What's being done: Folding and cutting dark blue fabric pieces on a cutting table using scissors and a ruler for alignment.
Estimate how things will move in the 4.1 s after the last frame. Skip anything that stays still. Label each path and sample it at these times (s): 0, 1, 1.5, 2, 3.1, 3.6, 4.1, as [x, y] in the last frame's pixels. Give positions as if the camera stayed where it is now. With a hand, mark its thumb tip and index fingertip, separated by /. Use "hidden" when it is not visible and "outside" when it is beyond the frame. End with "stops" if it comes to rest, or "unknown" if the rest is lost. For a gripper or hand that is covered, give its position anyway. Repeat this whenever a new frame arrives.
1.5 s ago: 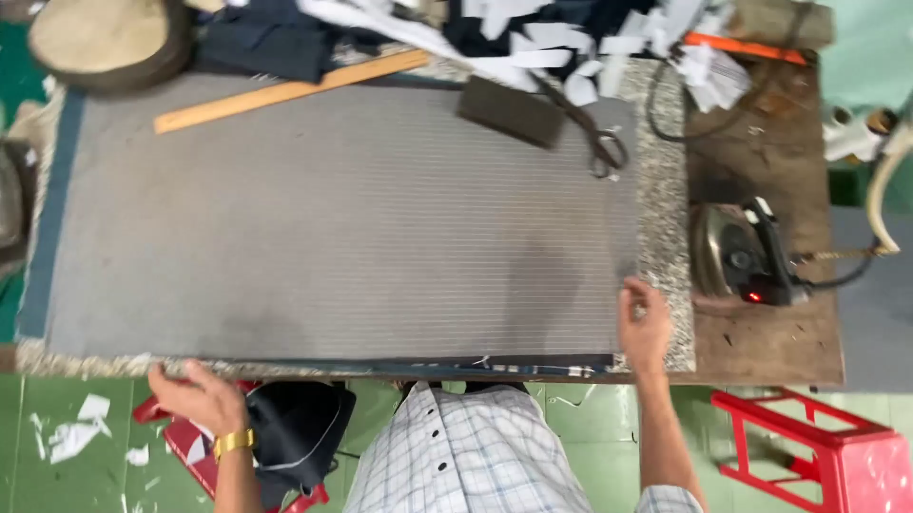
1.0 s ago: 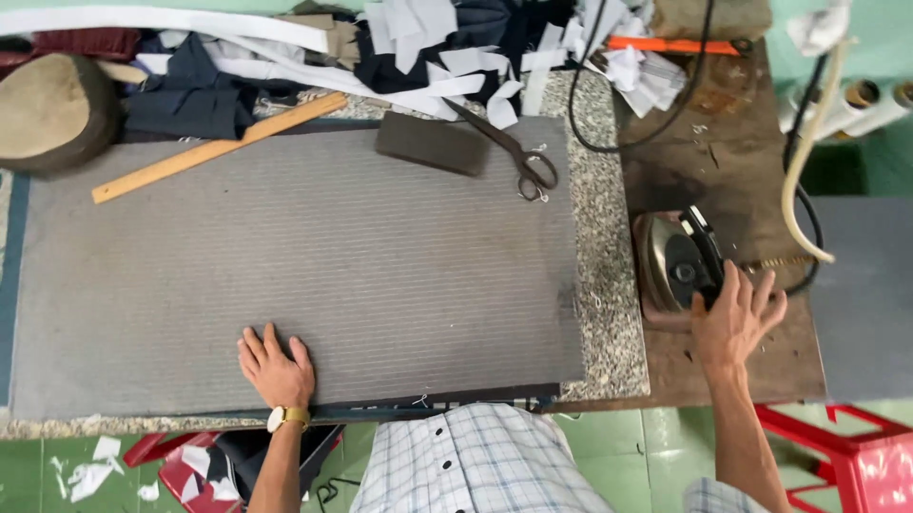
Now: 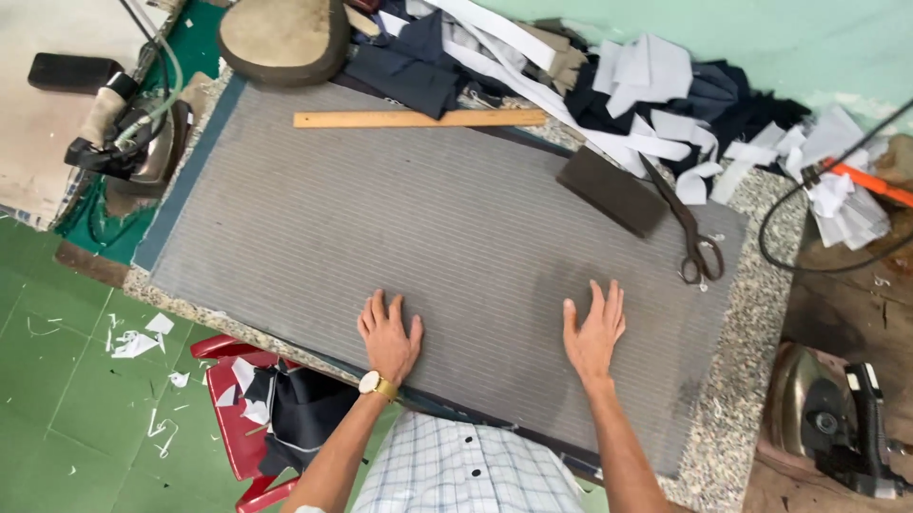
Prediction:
large dark blue fabric panel: [404, 74] [398, 70] [405, 139] [538, 272] [538, 272] [503, 279] [514, 290]
narrow dark blue fabric strip: hidden hidden hidden hidden [552, 303] [558, 286] [488, 191]
left hand: [416, 319]/[400, 297] [415, 89]/[414, 107] [408, 155]/[407, 158] [465, 309]/[463, 318] [418, 301]/[413, 297] [464, 312]/[446, 302] [461, 309]/[444, 310]
right hand: [568, 304]/[594, 284] [560, 295]/[583, 282] [566, 297]/[586, 283] [594, 319]/[598, 303] [599, 352]/[609, 348] [542, 333]/[549, 305] [526, 211]/[549, 175]

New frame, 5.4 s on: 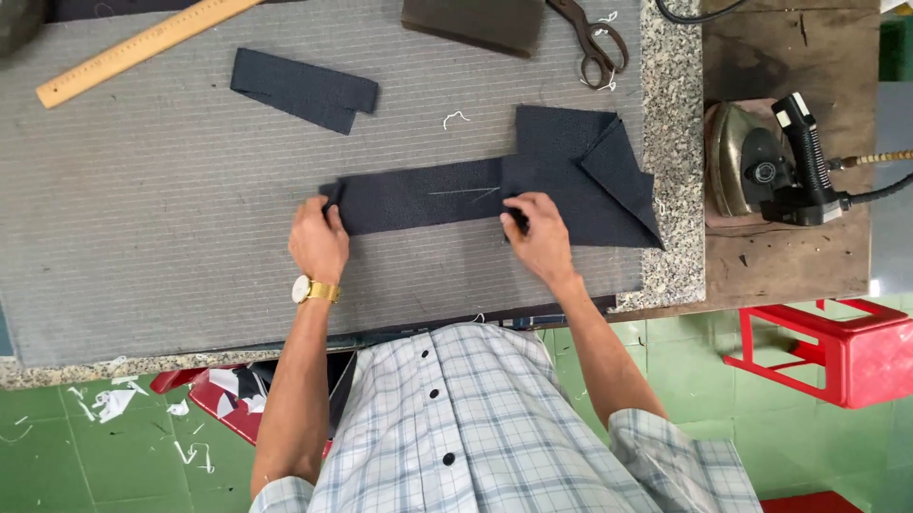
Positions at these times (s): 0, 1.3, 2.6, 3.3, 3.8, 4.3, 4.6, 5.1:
large dark blue fabric panel: [582, 177] [582, 177] [522, 203] [574, 190] [472, 191] [442, 207] [448, 206] [318, 199]
chalk-marked dark blue fabric strip: [421, 195] [232, 231] [294, 220] [266, 219] [46, 207] [69, 206] stops
left hand: [333, 208]/[327, 203] [380, 211]/[354, 191] [386, 217]/[369, 186] [260, 221]/[254, 217] [13, 208]/outside [300, 215]/[351, 217] [396, 238]/[386, 241] [292, 234]/[295, 250]
right hand: [503, 218]/[505, 204] [558, 166]/[563, 148] [574, 200]/[579, 189] [625, 159]/[624, 158] [487, 148]/[483, 135] [519, 167]/[533, 151] [510, 207]/[522, 195] [475, 205]/[457, 212]

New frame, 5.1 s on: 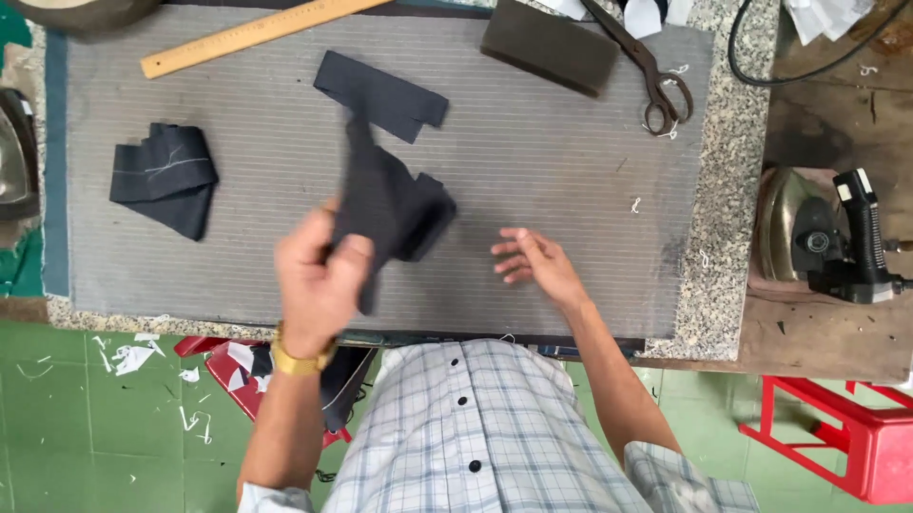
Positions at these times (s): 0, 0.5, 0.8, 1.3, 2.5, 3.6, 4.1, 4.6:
large dark blue fabric panel: [388, 202] [507, 260] [500, 246] [533, 243] [549, 256] [409, 229] [388, 175] [391, 216]
left hand: [360, 231]/[361, 246] [445, 242]/[435, 228] [395, 205]/[376, 199] [454, 232]/[444, 244] [458, 250]/[436, 226] [44, 210]/[40, 205] unknown
right hand: [523, 230]/[502, 233] [660, 234]/[639, 233] [541, 245]/[536, 234] [467, 254]/[469, 255] [638, 285]/[649, 246] [725, 236]/[732, 210] [717, 259]/[703, 254] [673, 354]/[676, 349]

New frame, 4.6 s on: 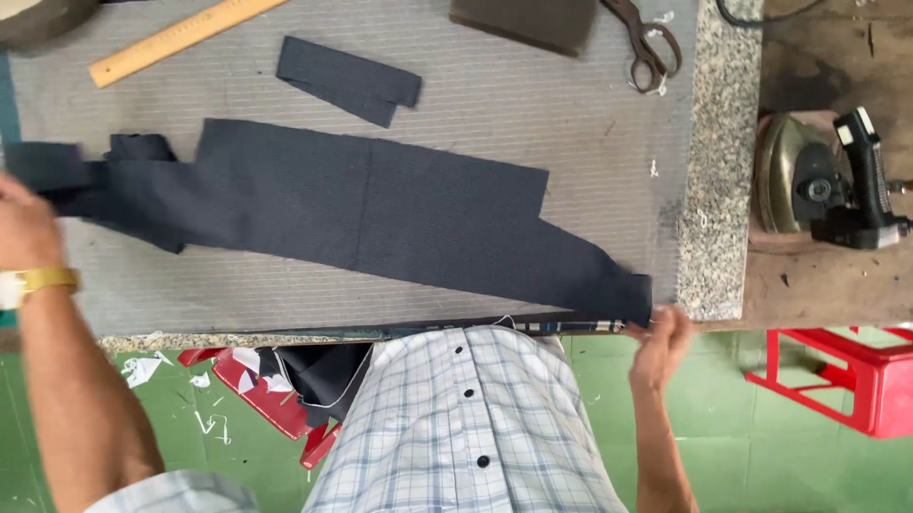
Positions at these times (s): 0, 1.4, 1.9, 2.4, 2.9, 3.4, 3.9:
large dark blue fabric panel: [367, 202] [380, 212] [460, 210] [488, 207] [471, 207] [475, 209] [491, 209]
left hand: [13, 171]/[19, 195] [306, 201]/[279, 173] [390, 224]/[366, 190] [290, 224]/[258, 205] [280, 221]/[246, 203] [287, 216]/[255, 196] [287, 221]/[255, 200]
right hand: [670, 313]/[672, 308] [609, 276]/[624, 271] [729, 267]/[736, 277] [756, 247]/[776, 237] [744, 261]/[747, 255] [735, 266]/[739, 258] [721, 255]/[724, 246]

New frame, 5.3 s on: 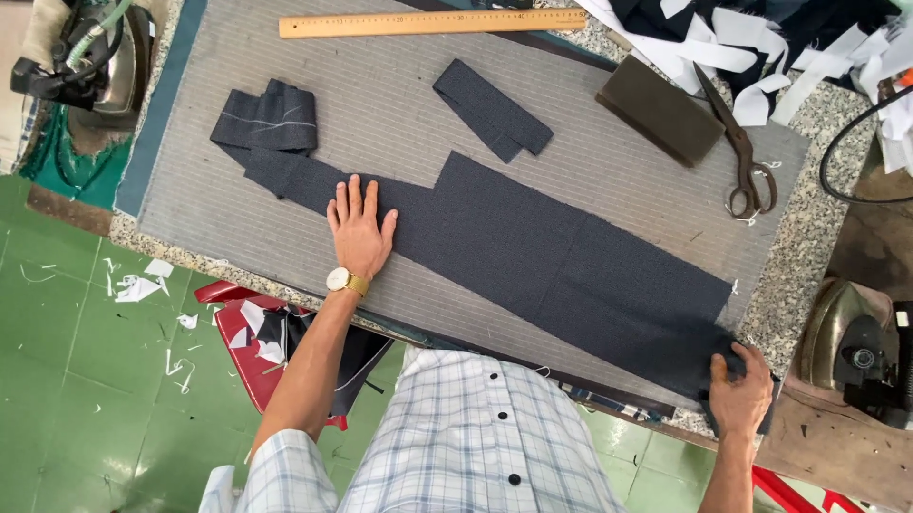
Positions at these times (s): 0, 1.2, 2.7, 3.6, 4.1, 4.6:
large dark blue fabric panel: [564, 268] [542, 261] [433, 224] [435, 225] [437, 225] [449, 226]
chalk-marked dark blue fabric strip: [267, 123] [267, 123] [263, 123] [314, 148] [338, 151] [359, 178]
left hand: [394, 210]/[373, 182] [386, 206]/[376, 217] [309, 163]/[271, 127] [275, 128]/[285, 107] [328, 197]/[323, 190] [442, 250]/[442, 235]
right hand: [719, 358]/[732, 345] [661, 329]/[672, 331] [506, 266]/[499, 271] [500, 270]/[492, 272] stops

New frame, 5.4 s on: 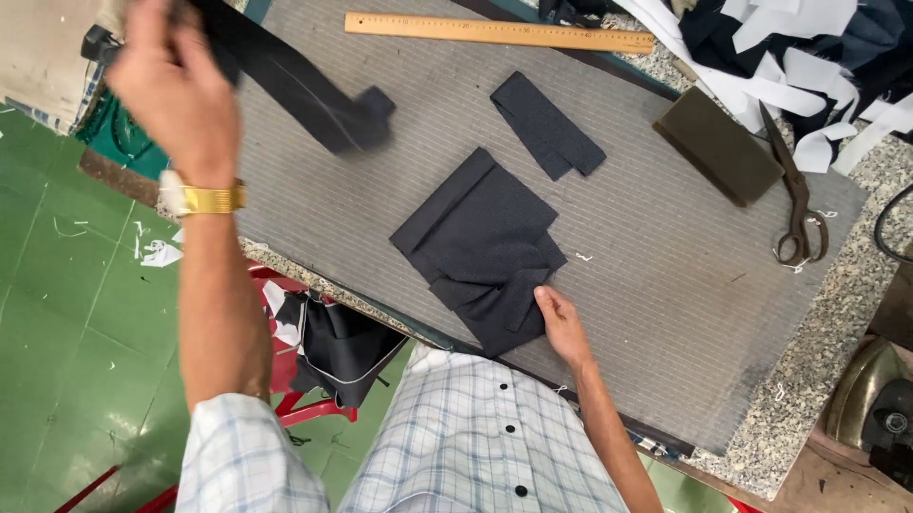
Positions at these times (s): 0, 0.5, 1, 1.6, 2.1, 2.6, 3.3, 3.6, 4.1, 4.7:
large dark blue fabric panel: [482, 247] [495, 249] [497, 247] [599, 296] [603, 300] [596, 300] [597, 303] [606, 303] [597, 302] [600, 299]
chalk-marked dark blue fabric strip: [292, 78] [377, 114] [378, 126] [414, 171] [408, 159] [398, 123] stops
narrow dark blue fabric strip: [546, 124] [546, 124] [546, 124] [546, 124] [546, 124] [546, 124] [615, 103] [561, 80] [511, 145] [460, 115]
left hand: [182, 9]/outside [446, 218]/[445, 205] [452, 241]/[450, 229] [509, 285]/[509, 272] [450, 199]/[441, 207] [473, 141]/[466, 117] [614, 85]/[626, 83] [501, 24]/outside [414, 98]/[422, 89] [352, 58]/[333, 43]
right hand: [537, 290]/[532, 310] [534, 287]/[521, 286] [529, 297]/[524, 289] [665, 329]/[665, 324] [668, 332]/[664, 331] [666, 330]/[661, 331] [662, 336]/[654, 337] [670, 330]/[684, 356] [664, 335]/[656, 335] [671, 329]/[678, 350]

